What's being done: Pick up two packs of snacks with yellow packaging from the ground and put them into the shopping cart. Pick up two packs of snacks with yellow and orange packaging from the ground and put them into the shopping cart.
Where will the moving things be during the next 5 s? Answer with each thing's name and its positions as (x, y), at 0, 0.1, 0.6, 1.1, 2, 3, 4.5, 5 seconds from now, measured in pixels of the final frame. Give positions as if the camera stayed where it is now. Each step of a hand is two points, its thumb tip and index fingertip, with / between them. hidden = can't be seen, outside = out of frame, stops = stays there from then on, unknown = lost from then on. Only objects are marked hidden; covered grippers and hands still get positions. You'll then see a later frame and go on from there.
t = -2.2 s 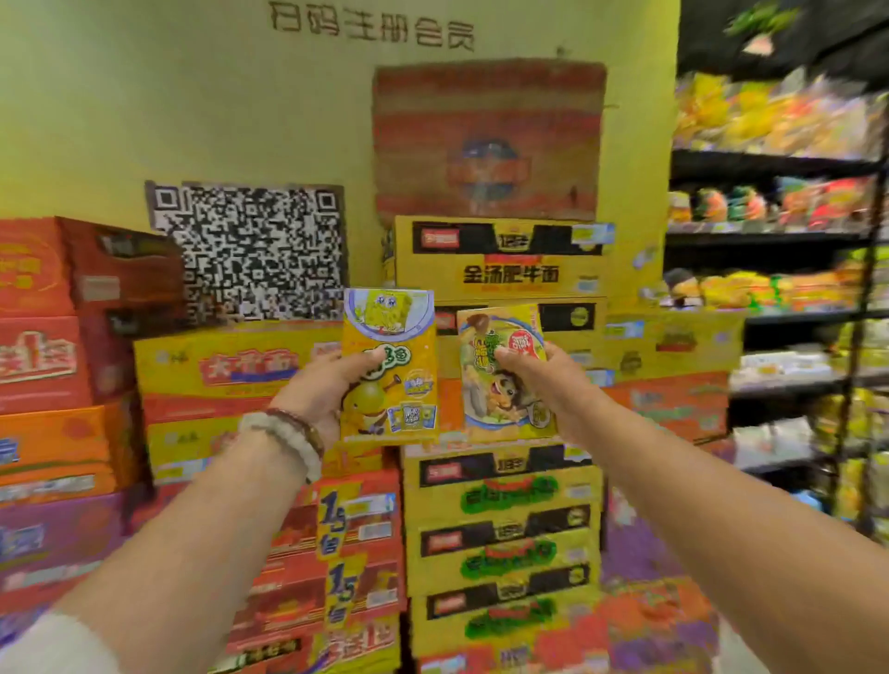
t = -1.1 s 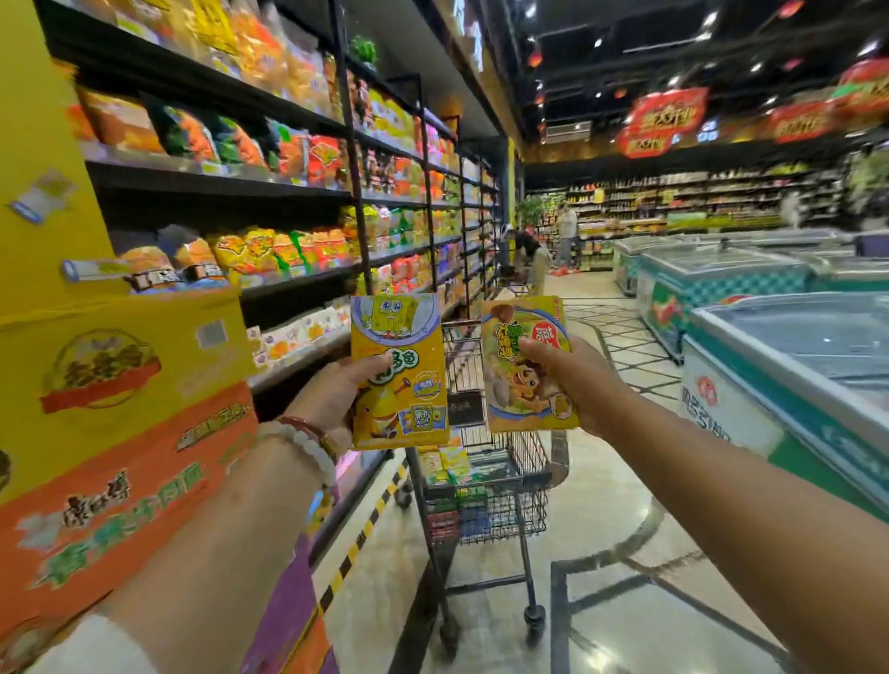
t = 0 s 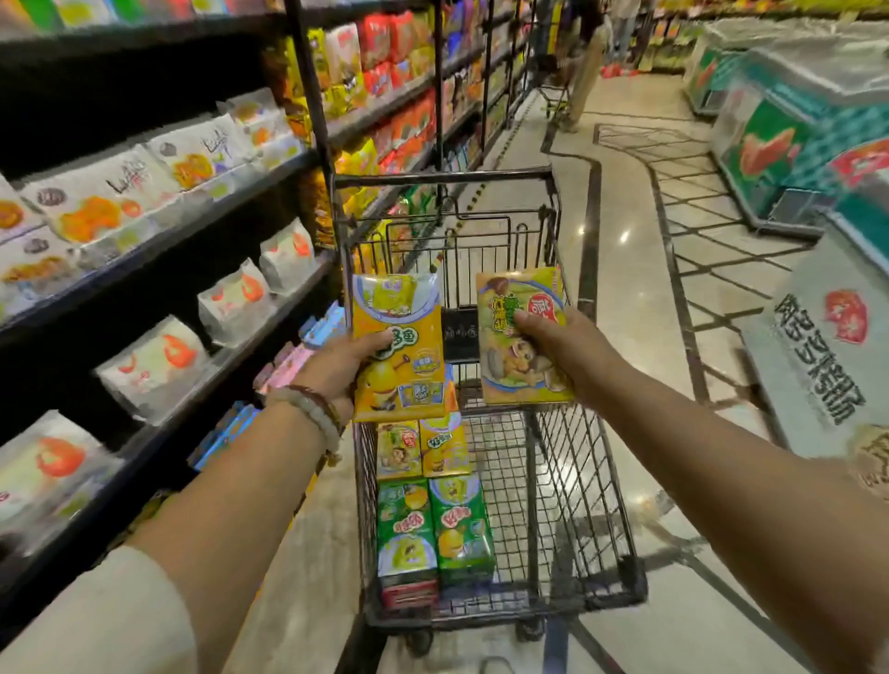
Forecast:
yellow SpongeBob fish-cracker box: (399, 346) (400, 339) (415, 355) (406, 383) (388, 372) hidden hidden hidden
yellow mushroom-chocolate biscuit box: (524, 336) (514, 329) (458, 369) (445, 386) (426, 373) hidden hidden hidden
left hand: (392, 333)/(403, 328) (398, 327)/(404, 323) (404, 346)/(392, 349) (398, 382)/(385, 381) (409, 385)/(395, 374) (373, 83)/(365, 55) unknown
right hand: (513, 314)/(512, 320) (501, 309)/(503, 317) (459, 369)/(468, 357) (451, 376)/(457, 382) (427, 389)/(441, 368) (431, 104)/(425, 74) unknown

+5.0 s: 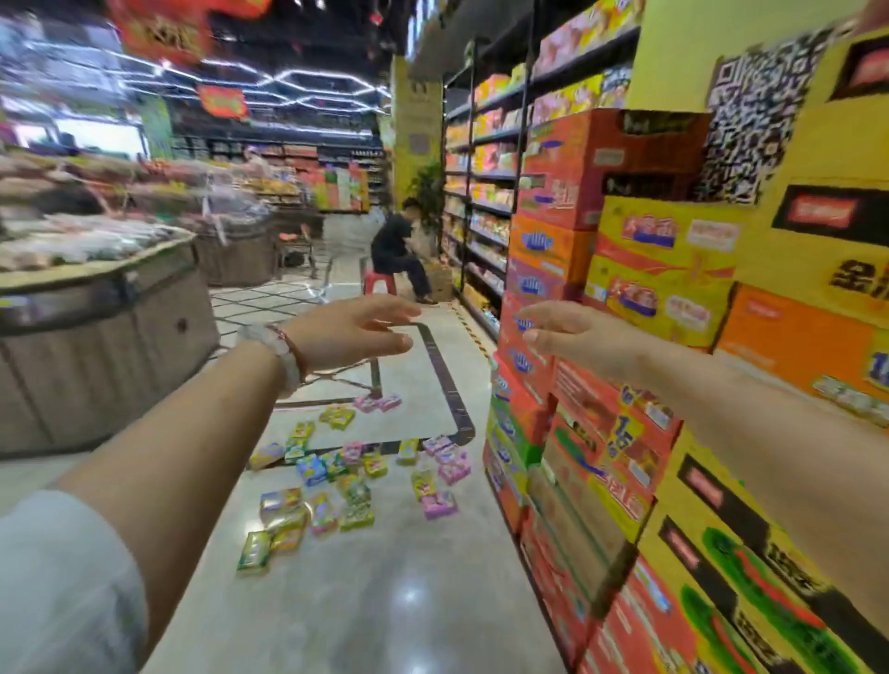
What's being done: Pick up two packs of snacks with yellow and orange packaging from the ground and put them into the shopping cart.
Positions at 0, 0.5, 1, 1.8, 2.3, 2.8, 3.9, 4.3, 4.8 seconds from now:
yellow mushroom-chocolate biscuit box: (357, 518) (357, 518) (357, 518) (357, 518) (357, 518) (353, 520) (328, 478) (316, 379) (310, 223)
orange-and-green SpongeBob snack box: (354, 491) (354, 491) (354, 491) (354, 491) (354, 491) (352, 492) (355, 477) (344, 382) (350, 234)
left hand: (417, 340)/(425, 312) (331, 360)/(337, 343) (333, 351)/(336, 342) (333, 430)/(333, 425) (344, 501)/(345, 494) (354, 521)/(350, 503) (330, 470)/(325, 481) (321, 368)/(317, 380) (315, 222)/(313, 225)
right hand: (522, 329)/(514, 308) (386, 347)/(383, 341) (360, 343)/(357, 342) (347, 422)/(346, 422) (353, 481)/(358, 478) (355, 494)/(364, 491) (352, 471)/(354, 471) (340, 367)/(344, 370) (348, 221)/(349, 225)

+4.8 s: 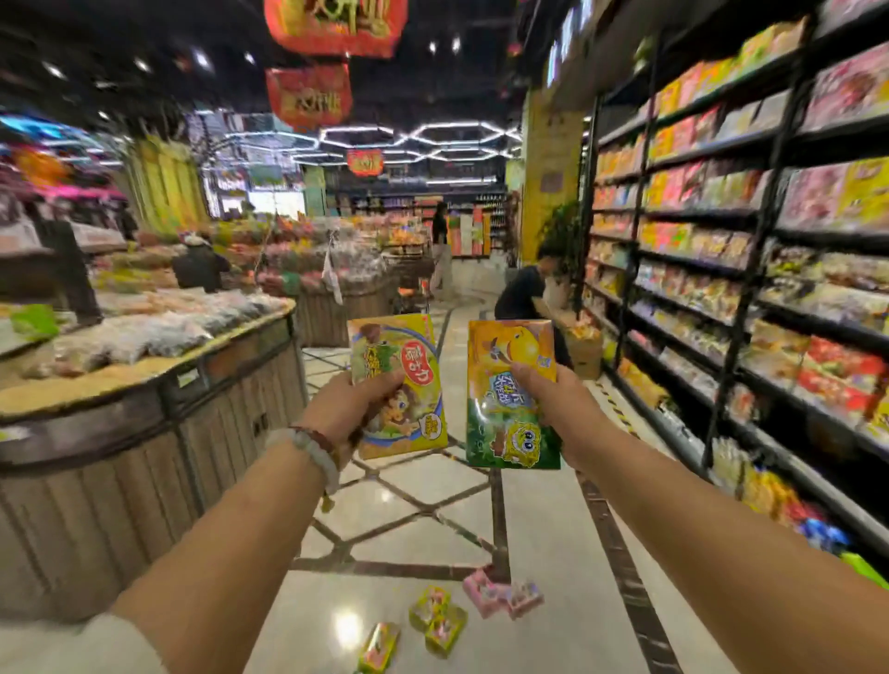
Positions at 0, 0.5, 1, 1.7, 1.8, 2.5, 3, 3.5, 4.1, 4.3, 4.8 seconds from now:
yellow mushroom-chocolate biscuit box: (397, 385) (460, 298) hidden hidden hidden hidden hidden hidden hidden hidden hidden
orange-and-green SpongeBob snack box: (511, 393) (611, 315) hidden hidden hidden hidden hidden hidden hidden hidden hidden
left hand: (413, 380)/(411, 377) (478, 285)/(485, 290) unknown
right hand: (511, 363)/(509, 366) (616, 264)/(624, 273) unknown

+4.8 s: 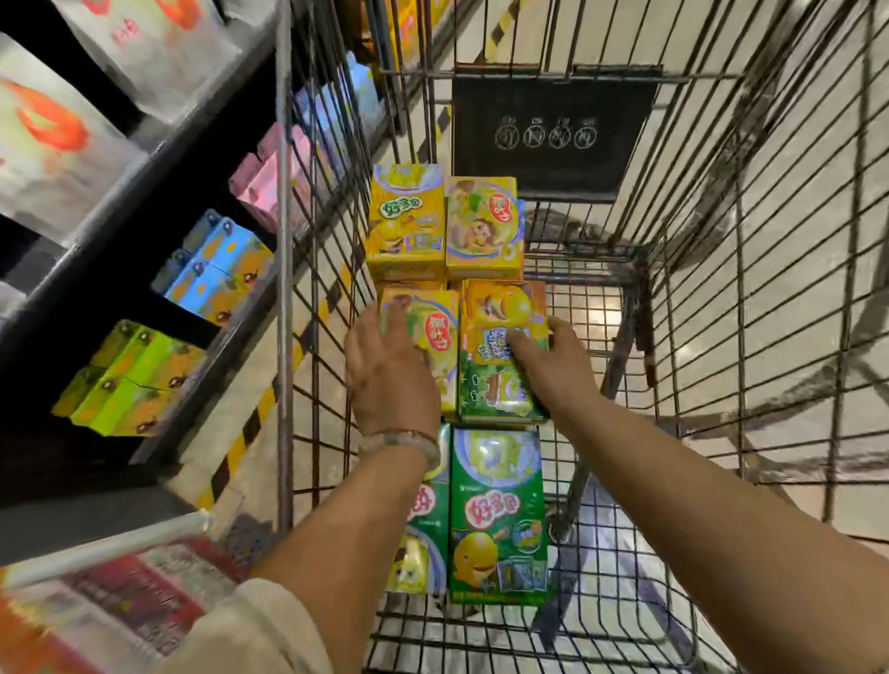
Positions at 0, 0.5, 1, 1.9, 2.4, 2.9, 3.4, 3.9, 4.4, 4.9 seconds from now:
yellow mushroom-chocolate biscuit box: (421, 347) (406, 331) (407, 316) hidden hidden hidden hidden hidden hidden hidden
orange-and-green SpongeBob snack box: (501, 350) (485, 342) (493, 349) (493, 349) (493, 349) (493, 349) hidden hidden hidden hidden
left hand: (410, 347)/(392, 304) (424, 345)/(408, 307) (444, 324)/(429, 293) unknown
right hand: (496, 325)/(522, 322) (492, 316)/(510, 308) (509, 323)/(520, 298) unknown

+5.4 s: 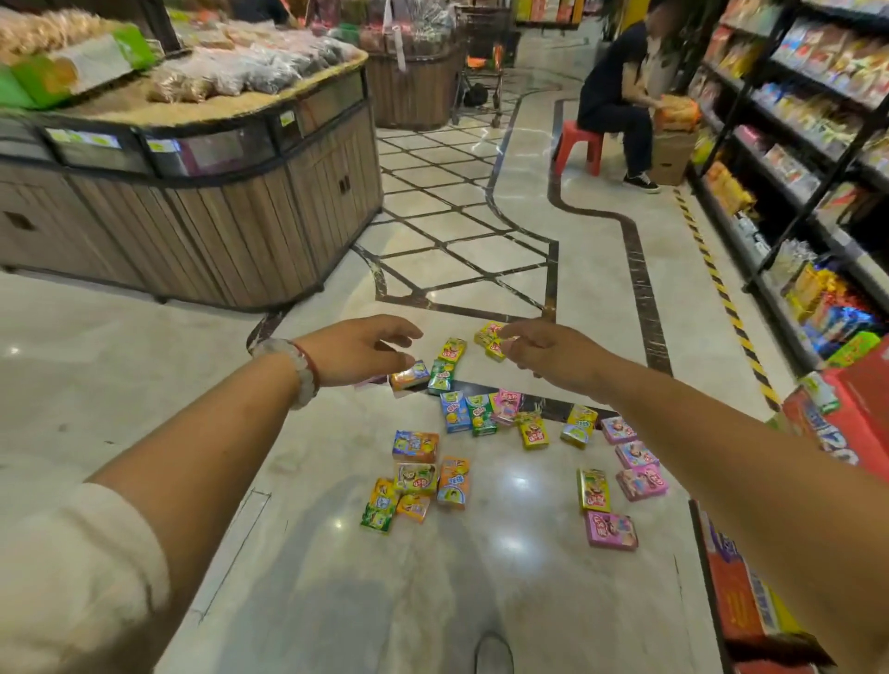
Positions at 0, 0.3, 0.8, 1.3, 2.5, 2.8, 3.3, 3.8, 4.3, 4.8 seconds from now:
yellow mushroom-chocolate biscuit box: (417, 478) (417, 478) (417, 478) (419, 477) (404, 358) (405, 231) outside outside outside hidden
orange SpongeBob fish-cracker box: (453, 482) (453, 482) (453, 482) (452, 482) (456, 364) (472, 240) outside outside outside hidden
left hand: (412, 359)/(426, 334) (414, 337)/(419, 322) (420, 441)/(423, 428) (425, 484)/(423, 458) (400, 342)/(403, 344) (401, 218)/(406, 223) outside outside outside unknown
right hand: (500, 339)/(493, 333) (460, 324)/(459, 320) (447, 436)/(452, 429) (448, 480)/(464, 477) (456, 346)/(458, 349) (472, 224)/(473, 229) outside outside outside unknown

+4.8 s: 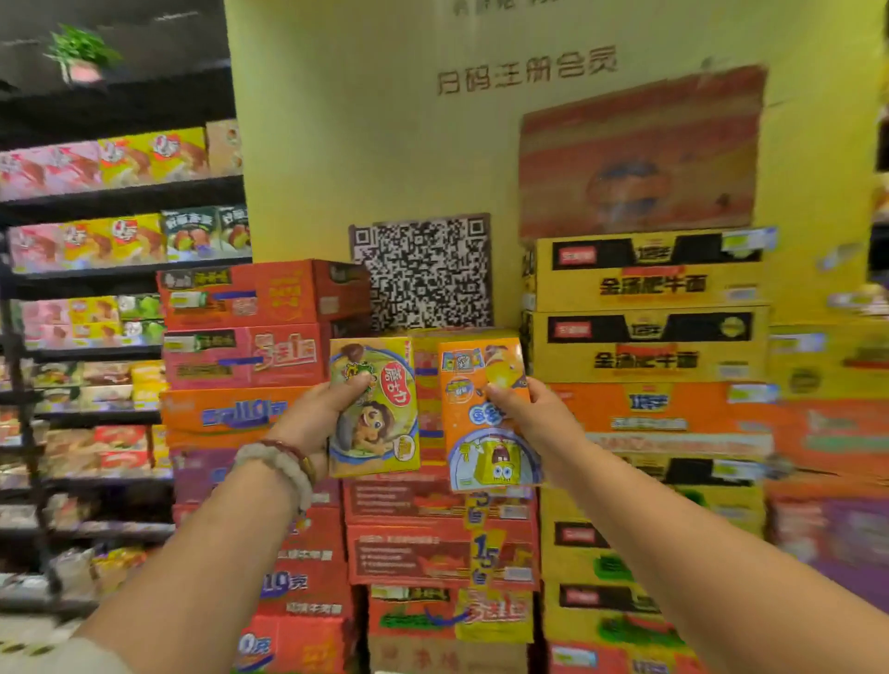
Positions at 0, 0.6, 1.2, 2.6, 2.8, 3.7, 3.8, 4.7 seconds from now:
yellow mushroom-chocolate biscuit box: (374, 406) (850, 435) outside outside outside outside outside outside
orange SpongeBob fish-cracker box: (488, 413) outside outside outside outside outside outside outside
left hand: (373, 364)/(371, 393) (879, 402)/(864, 418) outside outside outside outside outside outside
right hand: (481, 382)/(487, 382) outside outside outside outside outside outside outside

